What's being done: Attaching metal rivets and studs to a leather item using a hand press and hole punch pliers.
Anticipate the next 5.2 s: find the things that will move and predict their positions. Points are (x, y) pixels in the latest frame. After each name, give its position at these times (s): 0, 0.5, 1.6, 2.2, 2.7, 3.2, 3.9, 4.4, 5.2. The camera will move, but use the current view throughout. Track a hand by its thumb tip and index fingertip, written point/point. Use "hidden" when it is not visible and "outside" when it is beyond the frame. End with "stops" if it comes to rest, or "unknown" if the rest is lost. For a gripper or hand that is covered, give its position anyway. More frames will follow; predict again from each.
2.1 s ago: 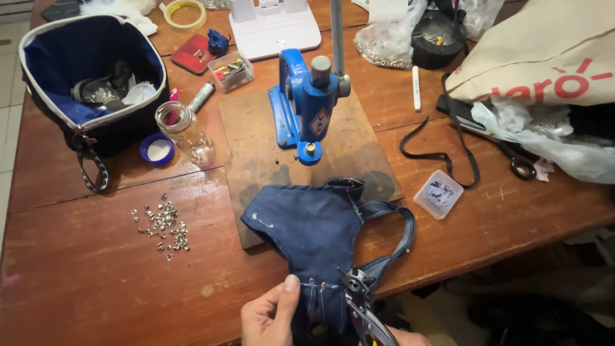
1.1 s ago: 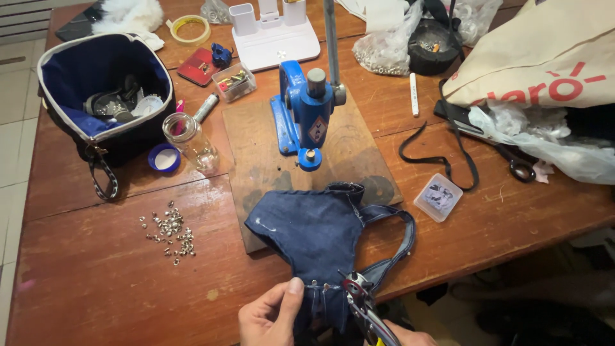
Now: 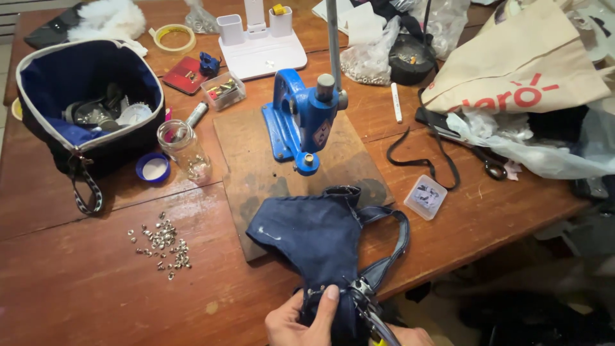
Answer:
navy leather item with straps: (319, 248) (320, 252) (328, 246) (324, 255) (341, 231) (319, 243) (316, 257) stops
yellow-handled hole punch pliers: (371, 318) (367, 331) hidden (490, 199) (496, 209) stops
small silver rivet: hidden hidden hidden hidden hidden hidden (345, 293) (341, 302) (335, 301)
left hand: (331, 293)/(331, 287) (330, 294)/(327, 288) (334, 290)/(333, 291) (329, 305)/(326, 304) (328, 302)/(319, 289) (316, 312)/(309, 288) (325, 311)/(324, 309) (330, 306)/(331, 304) (327, 304)/(327, 297)
right hand: (380, 341)/(371, 323) outside unknown

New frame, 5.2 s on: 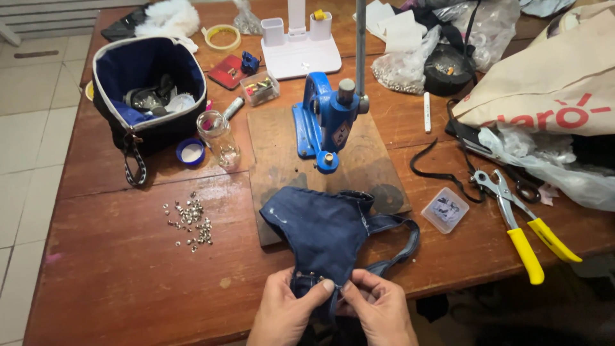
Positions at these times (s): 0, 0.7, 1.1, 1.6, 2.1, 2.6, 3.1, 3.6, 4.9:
navy leather item with straps: (327, 238) (328, 240) (326, 242) (316, 244) (323, 237) (336, 213) hidden hidden (318, 230)
left hand: (330, 285)/(331, 279) (329, 285)/(332, 276) (327, 282)/(330, 277) (327, 281)/(326, 276) (328, 274)/(331, 268) (326, 265)/(323, 252) unknown
right hand: (344, 286)/(338, 279) (345, 286)/(341, 280) (343, 282)/(339, 281) (340, 277)/(340, 279) (348, 270)/(345, 270) (199, 247)/(189, 244) (177, 230)/(179, 228) (195, 249)/(183, 239) (355, 264)/(356, 259)

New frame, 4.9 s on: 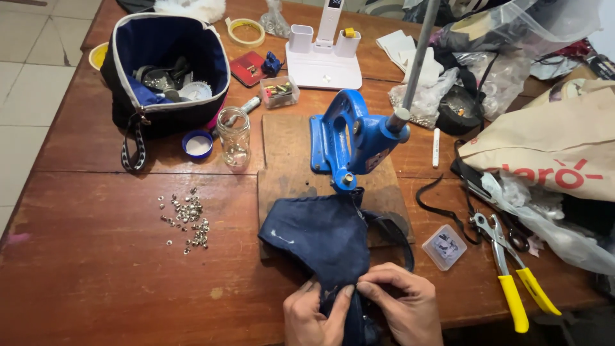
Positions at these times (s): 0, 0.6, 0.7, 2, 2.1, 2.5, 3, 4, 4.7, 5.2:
navy leather item with straps: (329, 246) (330, 244) (331, 244) (354, 271) (353, 267) (326, 246) (324, 236) (322, 249) (327, 253) (352, 293)
left hand: (348, 285)/(335, 276) (346, 283)/(339, 270) (348, 284)/(337, 274) (363, 264)/(363, 264) (360, 258)/(360, 258) (330, 241)/(329, 245) (331, 241)/(331, 245) (349, 271)/(341, 265) (355, 274)/(348, 264) unknown
right hand: (361, 286)/(363, 281) (358, 282)/(362, 277) (360, 282)/(363, 276) (412, 283)/(416, 263) (395, 275)/(390, 262) (386, 257)/(380, 251) (397, 252)/(387, 248) (360, 270)/(364, 263) (365, 268)/(358, 258) (411, 294)/(402, 282)

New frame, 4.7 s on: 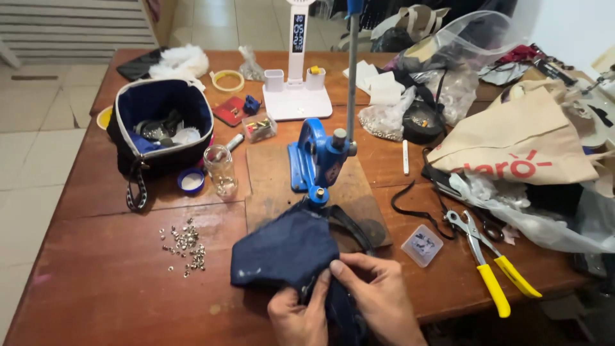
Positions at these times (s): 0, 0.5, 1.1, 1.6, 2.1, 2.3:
navy leather item with straps: (300, 256) (311, 281) (318, 298) (313, 259) (310, 252) (307, 253)
right hand: (334, 264)/(329, 257) (359, 275)/(354, 267) (341, 252)/(338, 253) (327, 203)/(325, 208) (325, 188)/(328, 190) (326, 185)/(325, 188)

